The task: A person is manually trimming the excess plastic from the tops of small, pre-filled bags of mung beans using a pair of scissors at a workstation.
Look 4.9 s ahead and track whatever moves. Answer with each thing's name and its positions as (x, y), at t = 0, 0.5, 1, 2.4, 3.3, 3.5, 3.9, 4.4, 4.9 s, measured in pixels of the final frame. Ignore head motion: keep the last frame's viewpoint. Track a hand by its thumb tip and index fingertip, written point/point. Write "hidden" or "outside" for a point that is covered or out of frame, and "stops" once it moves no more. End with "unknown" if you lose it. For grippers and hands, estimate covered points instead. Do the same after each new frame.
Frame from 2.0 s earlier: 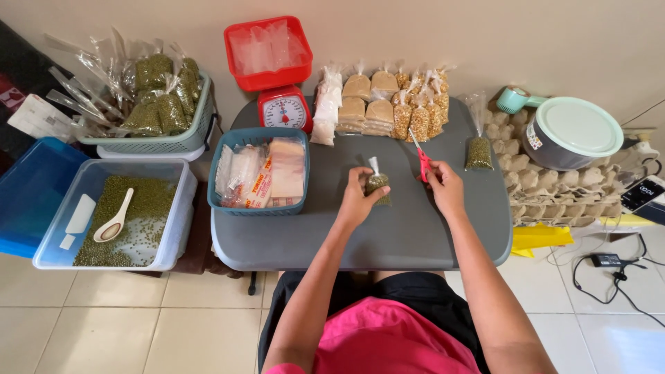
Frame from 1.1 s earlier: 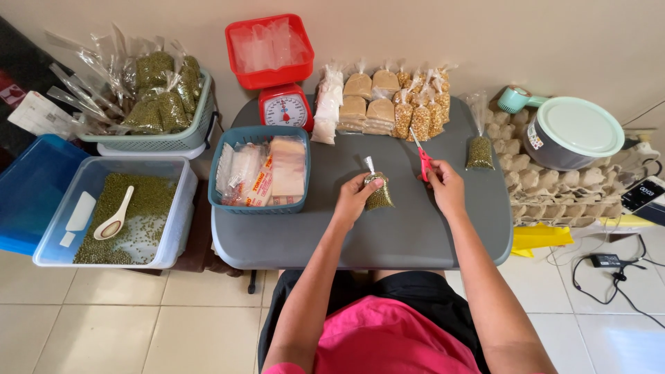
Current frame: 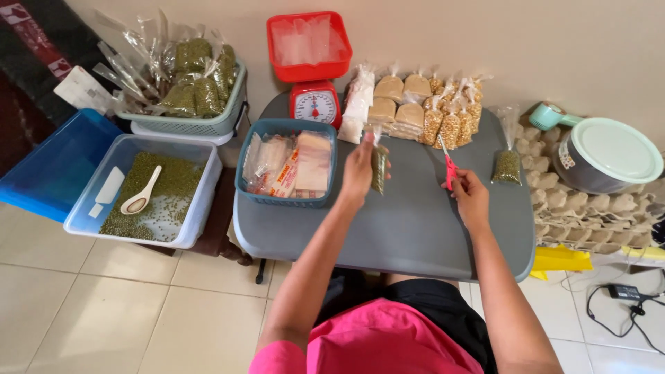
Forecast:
small bag of mung beans: (379, 168) (223, 78) (154, 52) (178, 62) (181, 67) stops
red-handled scissors: (450, 166) (451, 164) (452, 166) (451, 169) (474, 173) (499, 166) (515, 177) (437, 198) (454, 194)
small bag of mung beans: (507, 165) (507, 165) (507, 165) (507, 165) (507, 165) (507, 165) (512, 163) (417, 191) (410, 188)
left hand: (367, 133)/(385, 153) (228, 64)/(213, 67) (167, 54)/(141, 42) (165, 42)/(166, 51) (399, 188)/(398, 170) (392, 195)/(390, 179) (386, 196)/(386, 182) (389, 196)/(389, 185) (435, 208)/(425, 178)
right hand: (453, 178)/(451, 172) (455, 178)/(453, 170) (457, 178)/(453, 171) (454, 181)/(451, 174) (460, 173)/(482, 172) (484, 170)/(514, 164) (502, 174)/(530, 172) (418, 201)/(443, 199) (440, 194)/(451, 192)

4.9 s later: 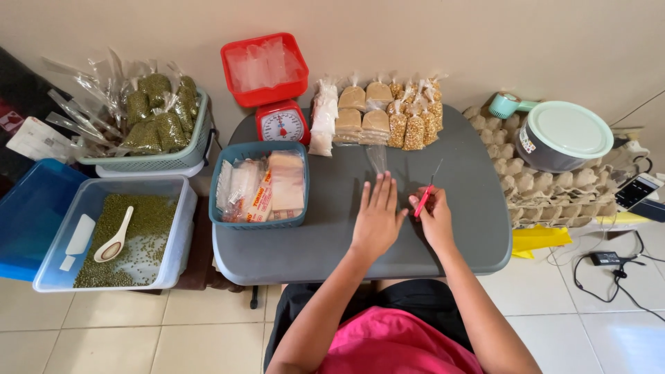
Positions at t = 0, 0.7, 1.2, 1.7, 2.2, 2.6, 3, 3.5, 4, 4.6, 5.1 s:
small bag of mung beans: (382, 194) (387, 197) (392, 209) (381, 205) (378, 198) (374, 198) (376, 197) (372, 200) (373, 194) (375, 195) (381, 204)
left hand: (409, 210)/(395, 182) (419, 224)/(397, 190) (400, 218)/(387, 199) (389, 205)/(379, 187) (390, 205)/(378, 179) (403, 221)/(385, 186) (394, 218)/(375, 187) (361, 205)/(354, 192) (396, 203)/(378, 177) (395, 203)/(380, 178) (378, 192)/(359, 176)

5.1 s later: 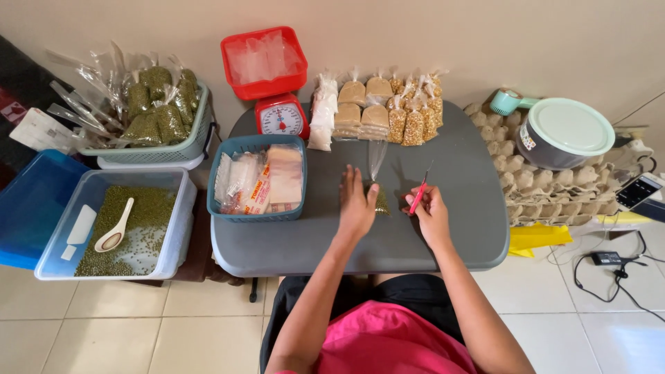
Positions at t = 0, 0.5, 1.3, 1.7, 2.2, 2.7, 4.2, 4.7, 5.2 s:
red-handled scissors: (421, 190) (416, 195) (397, 168) (393, 171) (400, 136) (396, 125) (425, 154) (418, 167) (418, 167)
small bag of mung beans: (379, 198) (379, 196) (380, 208) (380, 213) (383, 218) (382, 218) (377, 194) (375, 191) (377, 205)
left hand: (377, 186)/(358, 171) (388, 208)/(372, 184) (379, 189)/(381, 188) (383, 193)/(382, 191) (386, 197)/(385, 194) (387, 197)/(385, 195) (372, 179)/(368, 164) (403, 210)/(382, 179) (376, 181)/(376, 175)
right hand: (409, 196)/(415, 192) (402, 201)/(413, 194) (377, 183)/(387, 173) (373, 183)/(385, 176) (378, 151)/(391, 146) (377, 139)/(389, 133) (412, 156)/(420, 157) (409, 170)/(416, 170) (407, 171)/(413, 170)

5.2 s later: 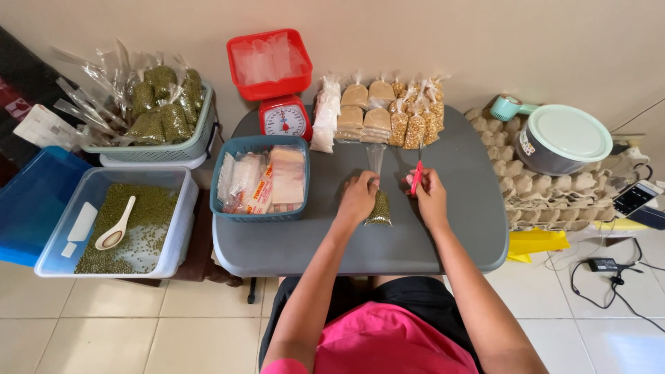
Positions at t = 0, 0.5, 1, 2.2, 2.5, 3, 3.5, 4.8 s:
red-handled scissors: (419, 169) (417, 183) (414, 179) (404, 173) (404, 172) (414, 168) (437, 175) (442, 181)
clear plastic offcut: hidden hidden hidden hidden hidden (346, 120) (255, 44) hidden
left hand: (377, 183)/(377, 178) (376, 186)/(385, 171) (369, 182)/(386, 162) (370, 183)/(385, 162) (370, 183)/(384, 161) (346, 145)/(353, 138) (272, 59)/(257, 57) (382, 203)/(369, 203)
right hand: (408, 174)/(414, 173) (422, 194)/(422, 193) (420, 188)/(421, 189) (414, 178)/(412, 180) (416, 178)/(414, 182) (427, 181)/(427, 173) (447, 184)/(451, 181) (379, 202)/(395, 198)

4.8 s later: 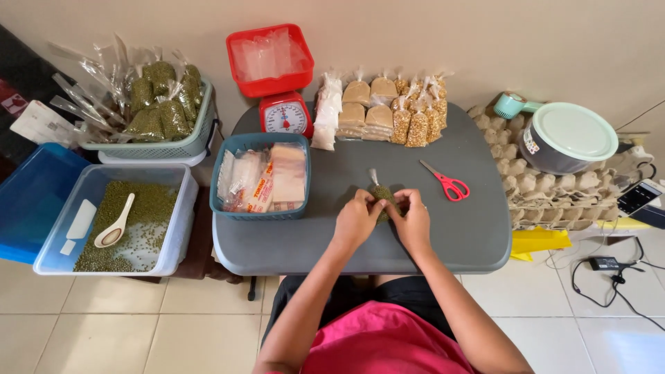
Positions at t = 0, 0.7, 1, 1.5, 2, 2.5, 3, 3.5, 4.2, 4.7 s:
small bag of mung beans: (383, 199) (381, 196) (376, 200) (378, 209) (380, 211) (380, 215) (373, 206) stops
left hand: (384, 203)/(370, 203) (381, 192)/(378, 183) (379, 183)/(383, 184) (391, 200)/(386, 193) (384, 196)/(383, 196) (385, 199)/(384, 199) (372, 190)/(374, 191) (379, 184)/(377, 175) (379, 180)/(387, 181) (378, 179)/(384, 187)
right hand: (382, 202)/(397, 198) (378, 209)/(384, 192) (372, 214)/(381, 194) (380, 183)/(382, 181) (380, 179)/(382, 185) (380, 179)/(380, 182) (381, 182)/(386, 170) (374, 205)/(376, 204) (374, 203)/(376, 204) (376, 199)/(374, 203)

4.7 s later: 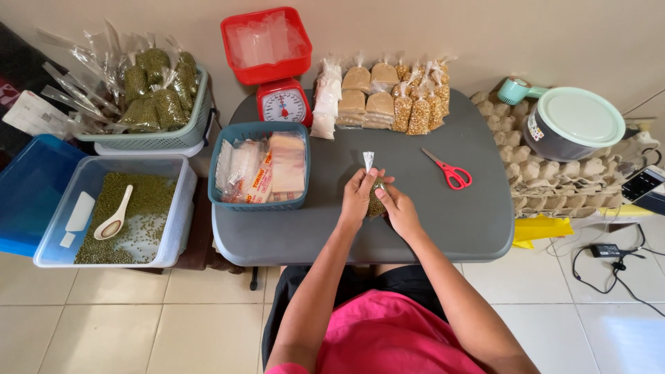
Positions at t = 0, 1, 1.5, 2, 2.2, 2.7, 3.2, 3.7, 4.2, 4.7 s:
left hand: (379, 168)/(385, 176) (368, 169)/(381, 170) (368, 167)/(383, 176) (366, 168)/(384, 170) (371, 167)/(386, 167) (375, 169)/(387, 169) (362, 168)/(374, 160) (369, 173)/(378, 162) (371, 172)/(379, 167) (367, 168)/(377, 170)
right hand: (377, 188)/(375, 192) (380, 187)/(376, 194) (374, 189)/(376, 190) (375, 189)/(375, 189) (378, 185)/(374, 193) (375, 191)/(377, 196) (377, 193)/(382, 180) (378, 192)/(389, 179) (369, 196)/(375, 194) (371, 191)/(375, 195)

